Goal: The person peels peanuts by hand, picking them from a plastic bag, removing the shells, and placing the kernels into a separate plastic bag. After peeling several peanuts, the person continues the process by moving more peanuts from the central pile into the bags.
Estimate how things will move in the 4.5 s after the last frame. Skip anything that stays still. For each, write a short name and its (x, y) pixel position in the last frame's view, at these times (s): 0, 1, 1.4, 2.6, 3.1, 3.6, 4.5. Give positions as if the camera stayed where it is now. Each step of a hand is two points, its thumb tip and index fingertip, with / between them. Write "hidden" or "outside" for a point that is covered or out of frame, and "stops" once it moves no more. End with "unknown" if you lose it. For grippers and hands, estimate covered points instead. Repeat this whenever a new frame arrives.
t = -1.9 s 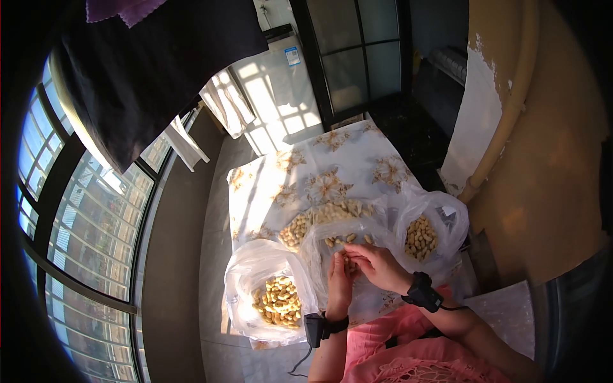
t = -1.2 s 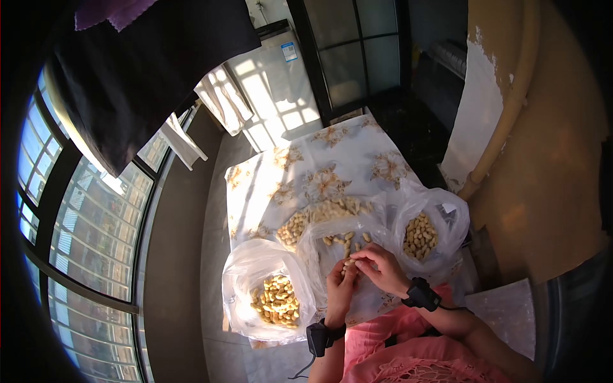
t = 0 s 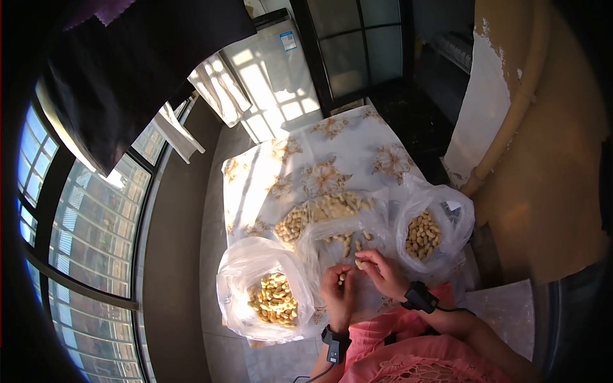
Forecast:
peanut in shell: (359, 264) (358, 266) (359, 266) (358, 267) (356, 266) (356, 268) (337, 280)
right hand: (363, 265)/(359, 255) (364, 266)/(358, 257) (363, 268)/(364, 257) (358, 275)/(363, 266) (359, 273)/(362, 265) (362, 271)/(360, 265) (341, 293)/(337, 283)

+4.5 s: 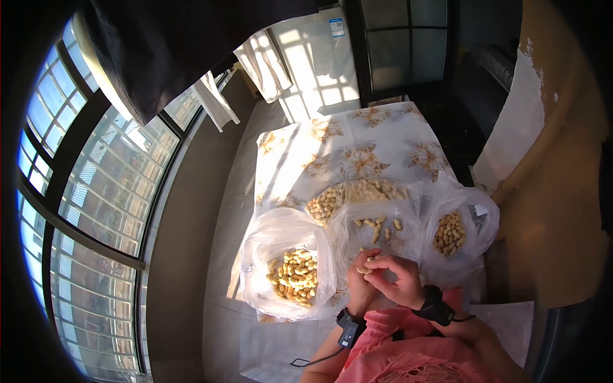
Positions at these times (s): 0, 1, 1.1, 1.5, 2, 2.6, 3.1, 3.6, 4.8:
peanut in shell: hidden hidden hidden hidden (376, 254) (376, 254) (389, 247) stops
left hand: (376, 261)/(378, 253) (367, 257)/(372, 254) (369, 257)/(374, 255) (351, 250)/(374, 248) (344, 250)/(369, 243) (350, 248)/(370, 239) (350, 249)/(368, 238) (357, 255)/(370, 247) (362, 254)/(376, 247)
right hand: (369, 275)/(369, 264) (383, 263)/(384, 256) (382, 264)/(382, 258) (391, 259)/(390, 252) (387, 262)/(389, 252) (385, 258)/(384, 249) (393, 252)/(394, 247) stops

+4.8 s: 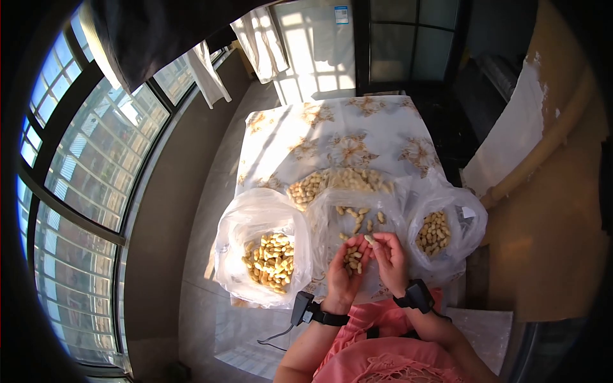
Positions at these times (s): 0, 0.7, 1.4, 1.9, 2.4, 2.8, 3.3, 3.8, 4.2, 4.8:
peanut in shell: (369, 238) (368, 239) (369, 239) (369, 239) (369, 240) (368, 242) (367, 242) (368, 242) (416, 233) hidden

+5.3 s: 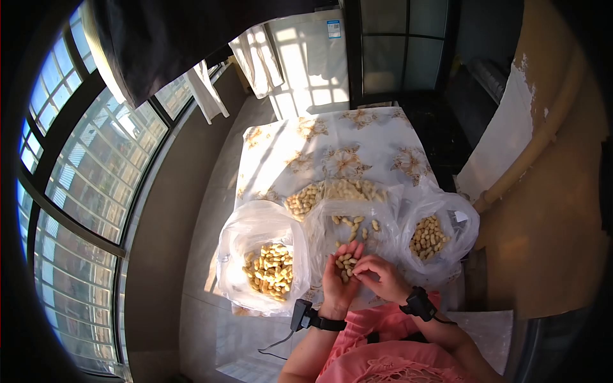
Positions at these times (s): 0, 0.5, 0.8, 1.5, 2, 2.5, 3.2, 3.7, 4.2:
peanut in shell: (352, 273) (361, 244) stops
right hand: (361, 277)/(357, 272) (364, 251)/(363, 243) (366, 252)/(366, 245) (365, 250)/(367, 244) (367, 248)/(368, 243) (371, 246)/(368, 244) (368, 250)/(370, 244) stops

